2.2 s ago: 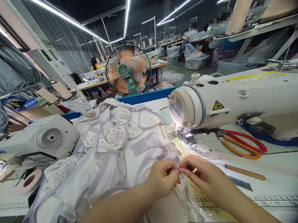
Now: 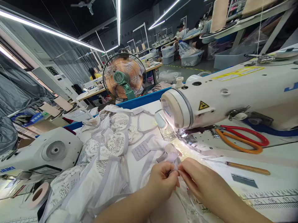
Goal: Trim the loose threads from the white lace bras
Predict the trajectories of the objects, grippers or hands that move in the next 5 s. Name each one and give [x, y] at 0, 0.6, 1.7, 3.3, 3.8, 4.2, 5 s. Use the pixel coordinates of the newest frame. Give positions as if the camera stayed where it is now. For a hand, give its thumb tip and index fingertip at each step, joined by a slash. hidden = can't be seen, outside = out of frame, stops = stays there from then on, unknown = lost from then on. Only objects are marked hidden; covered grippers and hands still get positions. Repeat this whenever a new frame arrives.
white lace bra with lilac trim: [163, 183] [158, 174] [174, 202] outside [166, 205] [166, 207] [168, 209]
small flat metal blade: [244, 180] [244, 180] [244, 180] hidden [205, 204] [207, 208] [208, 211]
left hand: [180, 173]/[175, 179] [188, 198]/[181, 202] [156, 150]/[157, 149] unknown
right hand: [182, 169]/[185, 178] [186, 158]/[187, 164] outside [210, 209]/[216, 215] [211, 210]/[194, 196] [213, 214]/[198, 203] [215, 220]/[208, 218]

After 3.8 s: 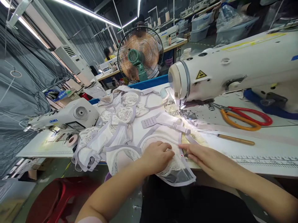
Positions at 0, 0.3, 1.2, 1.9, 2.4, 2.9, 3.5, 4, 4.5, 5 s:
white lace bra with lilac trim: [156, 152] [156, 153] [157, 154] [161, 159] [155, 164] [159, 164] [168, 159] [175, 158] stops
small flat metal blade: [184, 152] [185, 155] [185, 156] [189, 163] [182, 149] [177, 139] [175, 128] [173, 133] [171, 134] [171, 135]
left hand: [171, 156]/[172, 155] [168, 157]/[172, 159] [173, 154]/[170, 156] [169, 131]/[168, 131] [162, 137]/[163, 140] [168, 140]/[168, 139] [174, 151]/[174, 140] [176, 153]/[175, 141] [176, 152]/[175, 143] [174, 150]/[175, 144]
right hand: [188, 154]/[179, 149] [188, 158]/[181, 154] [189, 161]/[185, 162] [191, 165]/[189, 168] [186, 151]/[176, 134] [179, 138]/[178, 143] [177, 129]/[175, 131] [174, 136]/[174, 138] [173, 136]/[174, 140] [177, 138]/[175, 143]

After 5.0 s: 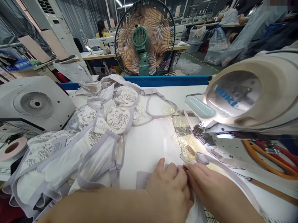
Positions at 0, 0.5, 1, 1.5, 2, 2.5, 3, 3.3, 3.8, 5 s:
white lace bra with lilac trim: [193, 211] [194, 212] [194, 212] [195, 213] [193, 218] [193, 221] [192, 221] [192, 221] outside [175, 218]
small flat metal blade: [185, 168] [186, 169] [187, 169] [186, 170] [191, 169] [185, 167] [191, 173] [187, 171] [193, 176] [201, 180]
left hand: [195, 200]/[188, 181] [196, 201]/[189, 177] [196, 200]/[190, 178] [195, 200]/[189, 179] [195, 199]/[190, 176] [195, 200]/[190, 179] [195, 200]/[192, 177] [194, 200]/[190, 177] [196, 201]/[192, 178] [186, 177]/[183, 179]
right hand: [195, 174]/[190, 182] [197, 180]/[191, 181] [194, 175]/[190, 178] [200, 178]/[192, 185] [201, 176]/[194, 174] [193, 170]/[191, 176] [203, 181]/[205, 194] [200, 176]/[200, 189] [204, 182]/[205, 197] [205, 186]/[207, 200]

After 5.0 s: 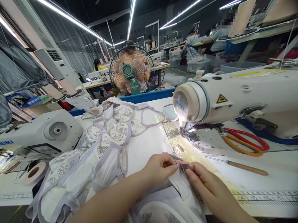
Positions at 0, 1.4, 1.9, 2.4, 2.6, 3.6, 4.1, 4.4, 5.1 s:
white lace bra with lilac trim: [172, 201] [168, 196] [168, 192] [170, 193] [169, 192] [170, 192] [171, 193] [171, 190] [173, 190]
small flat metal blade: [185, 167] [179, 161] [185, 156] [178, 159] [177, 159] [177, 157] [180, 153] [182, 151] hidden
left hand: [177, 168]/[175, 170] [174, 164]/[174, 166] [169, 158]/[171, 162] [171, 160]/[173, 164] [169, 160]/[172, 164] [169, 159]/[171, 163] [170, 160]/[175, 165] [169, 158]/[173, 161] [170, 161]/[175, 168]
right hand: [187, 169]/[192, 181] [185, 168]/[181, 171] [187, 161]/[185, 163] [183, 164]/[181, 170] [183, 163]/[181, 171] [185, 162]/[181, 168] [181, 159]/[179, 166] [189, 154]/[184, 154] [181, 159]/[184, 167]

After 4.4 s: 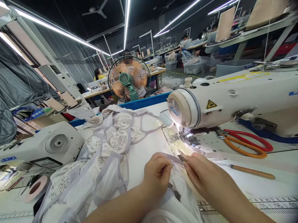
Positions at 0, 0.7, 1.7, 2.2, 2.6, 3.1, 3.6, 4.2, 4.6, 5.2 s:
small flat metal blade: [182, 158] hidden [181, 161] [175, 163] [175, 163] [173, 163] [178, 155] [174, 163] [172, 163] [177, 159]
left hand: [169, 166]/[173, 169] [171, 169]/[177, 176] [173, 166]/[172, 174] [173, 165]/[174, 174] [173, 165]/[173, 173] [169, 166]/[172, 173] [170, 167]/[172, 173] [169, 165]/[170, 171] [169, 164]/[170, 172] [169, 160]/[170, 166]
right hand: [189, 161]/[184, 161] [182, 166]/[186, 175] [186, 166]/[179, 157] [180, 170]/[180, 174] [180, 169]/[181, 175] [180, 168]/[182, 178] [183, 160]/[186, 169] [181, 168]/[183, 178] [182, 169]/[180, 176] [183, 163]/[187, 175]

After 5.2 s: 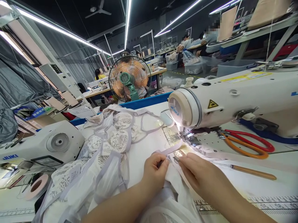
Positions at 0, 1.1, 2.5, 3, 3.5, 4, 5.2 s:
small flat metal blade: [177, 159] [178, 157] hidden [178, 166] [181, 164] [176, 165] [173, 162]
left hand: [169, 160]/[170, 166] [171, 159]/[170, 165] [175, 169]/[173, 173] [167, 165]/[166, 168] [173, 164]/[169, 168] stops
right hand: [182, 163]/[186, 174] [185, 161]/[182, 165] [179, 162]/[184, 171] [181, 171]/[179, 173] [185, 170]/[182, 171] [179, 170]/[179, 172] [181, 165]/[177, 170]

